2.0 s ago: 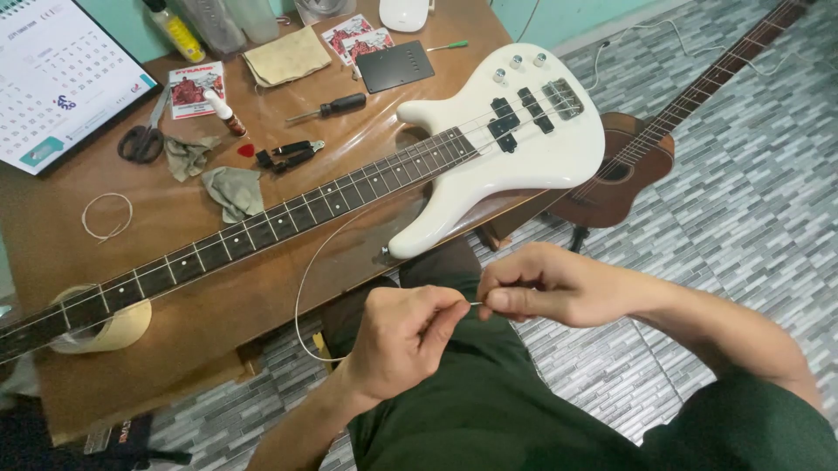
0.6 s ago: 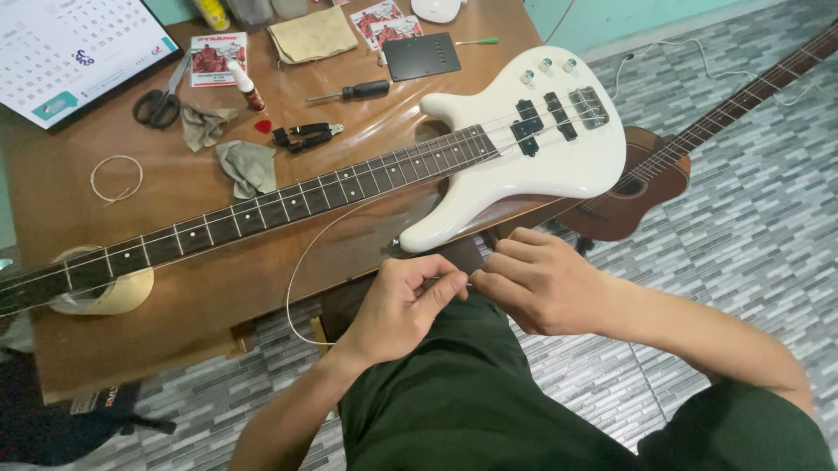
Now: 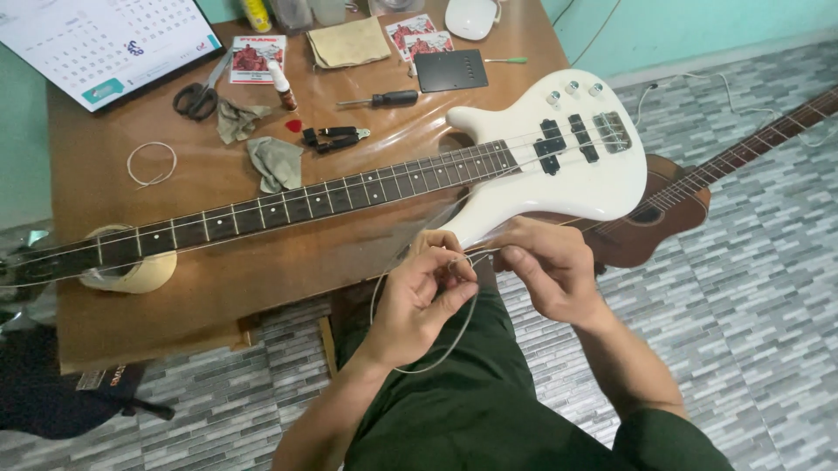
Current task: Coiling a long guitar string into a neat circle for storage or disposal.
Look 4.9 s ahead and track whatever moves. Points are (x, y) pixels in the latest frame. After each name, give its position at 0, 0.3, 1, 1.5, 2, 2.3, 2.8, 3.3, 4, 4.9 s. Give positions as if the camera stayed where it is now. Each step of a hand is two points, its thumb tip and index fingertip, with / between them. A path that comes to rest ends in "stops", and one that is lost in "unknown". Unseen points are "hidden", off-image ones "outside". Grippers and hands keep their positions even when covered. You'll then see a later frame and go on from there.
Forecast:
long silver bass guitar string: (416, 372) (438, 396) (381, 416) (435, 259) (332, 256) (349, 254) (335, 260) (347, 258) (350, 263) (337, 267)
left hand: (475, 285)/(475, 278) (468, 286)/(469, 285) (457, 265)/(455, 271) (441, 262)/(440, 255) (438, 279)/(446, 293) (450, 310)/(442, 343) (441, 283)/(433, 331) (449, 301)/(438, 351) (451, 315)/(406, 355) (449, 280)/(416, 334)
right hand: (506, 249)/(485, 253) (520, 241)/(494, 252) (483, 255)/(470, 260) (462, 256)/(451, 253) (477, 280)/(452, 288) (477, 298)/(454, 300) (474, 302)/(458, 329) (479, 304)/(457, 291) (469, 329)/(452, 334) (481, 310)/(467, 300)

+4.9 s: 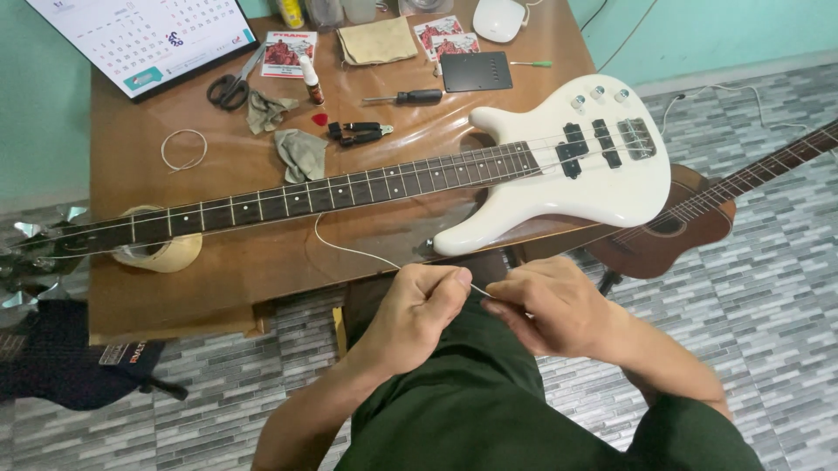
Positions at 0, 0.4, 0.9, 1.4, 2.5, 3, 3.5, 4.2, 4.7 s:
long silver bass guitar string: (360, 253) (366, 259) (356, 258) (358, 251) (338, 288) (364, 243) (370, 237) (322, 267) (324, 250)
left hand: (468, 271)/(433, 322) (460, 284)/(434, 328) (455, 266)/(428, 329) (450, 261)/(418, 315) (460, 269)/(478, 265) (480, 291)/(476, 292) (465, 300)/(462, 311) (468, 281)/(457, 282) (448, 263)/(456, 267)
right hand: (498, 302)/(485, 292) (483, 286)/(489, 279) (505, 293)/(483, 277) (512, 270)/(488, 274) (502, 277)/(485, 256) (503, 287)/(496, 281) (500, 309)/(478, 317) (486, 285)/(488, 281) (482, 283)/(475, 278)

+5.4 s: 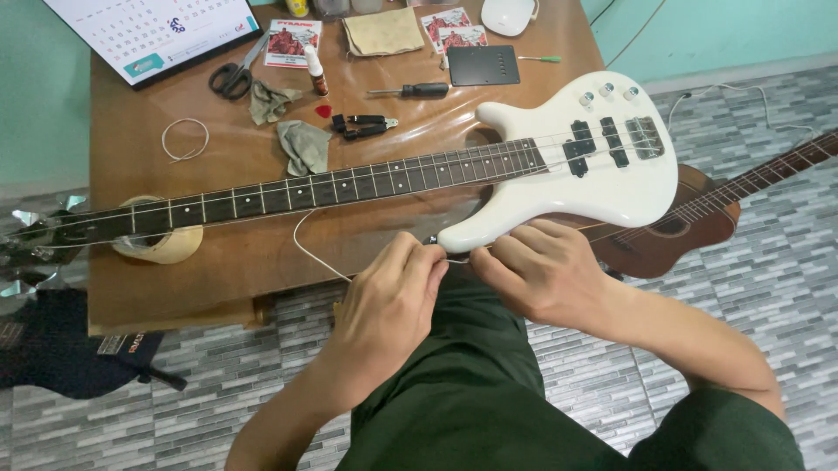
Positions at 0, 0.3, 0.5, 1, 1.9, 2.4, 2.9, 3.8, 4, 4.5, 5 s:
long silver bass guitar string: (314, 258) (314, 249) (319, 246) (319, 248) (322, 249) (324, 249) (325, 252) (329, 254) (349, 267) (321, 267) (327, 269)
left hand: (443, 263)/(439, 259) (443, 254)/(442, 257) (450, 248)/(448, 251) (449, 243)/(448, 250) (457, 254)/(457, 269) (459, 278)/(458, 295) (458, 277)/(456, 292) (463, 314)/(460, 341) (476, 331)/(467, 357) (454, 294)/(448, 319) (451, 274)/(456, 290)
right hand: (486, 261)/(472, 254) (471, 247)/(469, 236) (476, 248)/(471, 236) (478, 239)/(476, 236) (490, 265)/(475, 248) (481, 294)/(486, 293) (497, 300)/(485, 284) (499, 339)/(498, 345) (512, 366)/(489, 374) (499, 309)/(490, 292) (493, 287)/(497, 253)

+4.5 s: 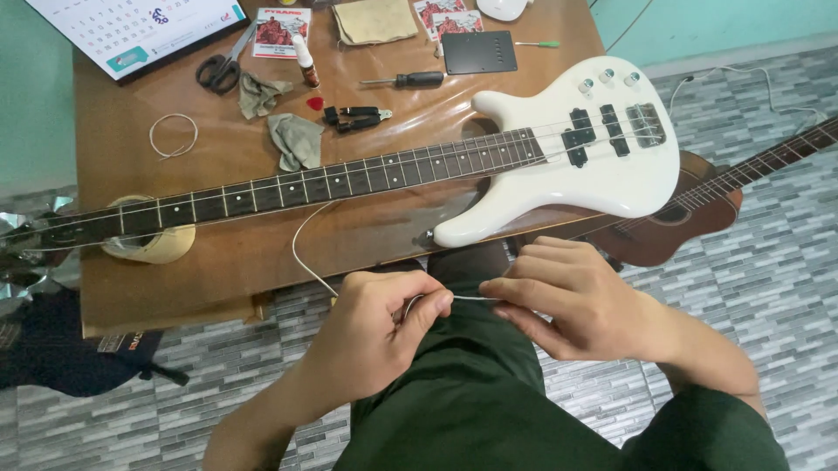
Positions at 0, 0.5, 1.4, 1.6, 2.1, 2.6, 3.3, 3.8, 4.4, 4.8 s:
long silver bass guitar string: (309, 270) (315, 272) (316, 261) (347, 233) (362, 232) (322, 306) (364, 324) (449, 377) (408, 393) (410, 354)
left hand: (447, 294)/(442, 319) (444, 274)/(450, 289) (449, 267)/(455, 262) (448, 278)/(453, 276) (470, 296)/(440, 301) (479, 317)/(443, 316) (478, 253)/(465, 246) (428, 234)/(435, 256) (453, 259)/(465, 273) (466, 280)/(440, 305)
right hand: (494, 310)/(484, 292) (488, 286)/(492, 251) (490, 261)/(482, 263) (500, 282)/(499, 290) (468, 275)/(474, 297) (478, 290)/(473, 311) (456, 270)/(466, 276) (474, 228)/(450, 226) (455, 256)/(474, 268) (509, 220)/(508, 245)

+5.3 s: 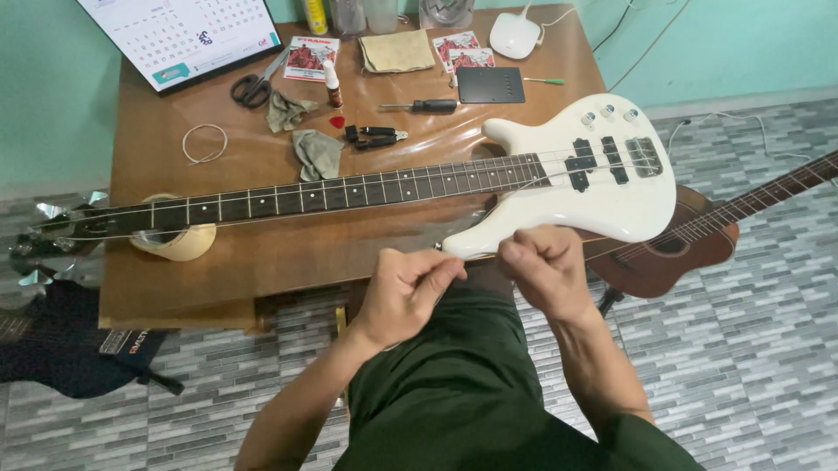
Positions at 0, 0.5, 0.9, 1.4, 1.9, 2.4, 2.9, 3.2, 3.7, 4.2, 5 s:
long silver bass guitar string: (474, 258) (480, 309) (477, 325) (449, 322) (481, 332) (416, 405) (413, 399) (478, 324) (514, 359) (519, 365) (493, 356)
left hand: (458, 262)/(464, 280) (466, 338)/(459, 334) (455, 352)/(447, 347) (428, 339)/(424, 330) (460, 339)/(461, 341) (486, 318)/(473, 317) (473, 297)/(472, 299) (458, 284)/(460, 302) (465, 301)/(473, 311) (466, 318)/(474, 324) (458, 287)/(465, 276)
right hand: (502, 246)/(534, 280) (491, 273)/(549, 288) (504, 284)/(562, 304) (484, 296)/(527, 315) (492, 277)/(530, 297) (475, 282)/(493, 315) (486, 287)/(480, 298) (486, 291)/(470, 284) (499, 297)/(468, 287) (486, 308)/(493, 330) (463, 279)/(462, 287)

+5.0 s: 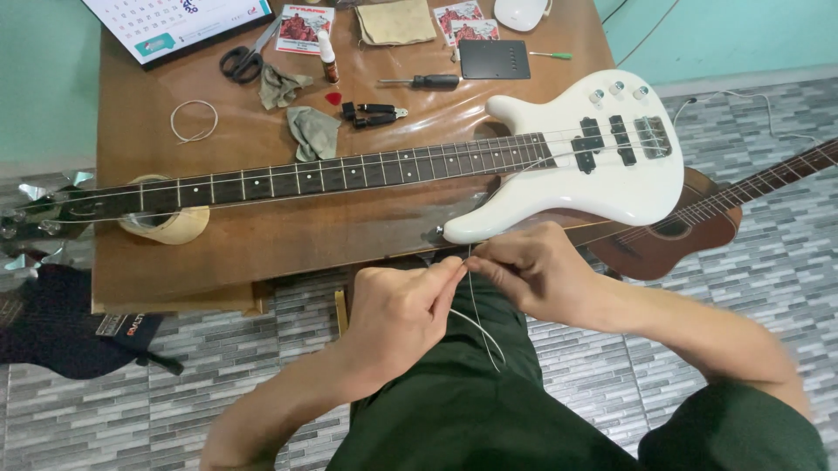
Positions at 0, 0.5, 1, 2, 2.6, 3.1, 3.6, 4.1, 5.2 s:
long silver bass guitar string: (495, 345) (488, 335) (515, 347) (479, 317) (481, 293) (498, 321) (484, 310) (486, 301) (518, 290)
left hand: (459, 274)/(466, 263) (461, 299)/(462, 306) (470, 319)/(476, 323) (460, 283)/(468, 288) (444, 261)/(455, 273) (462, 283)/(471, 302) (459, 270)/(470, 291) (450, 263)/(469, 281) (471, 247)/(475, 267)
right hand: (463, 266)/(463, 274) (499, 312)/(472, 308) (504, 319)/(478, 336) (479, 298)/(475, 287) (489, 261)/(489, 246) (513, 299)/(482, 306) (511, 291)/(488, 295) (486, 268)/(473, 263) (490, 259)/(487, 278)

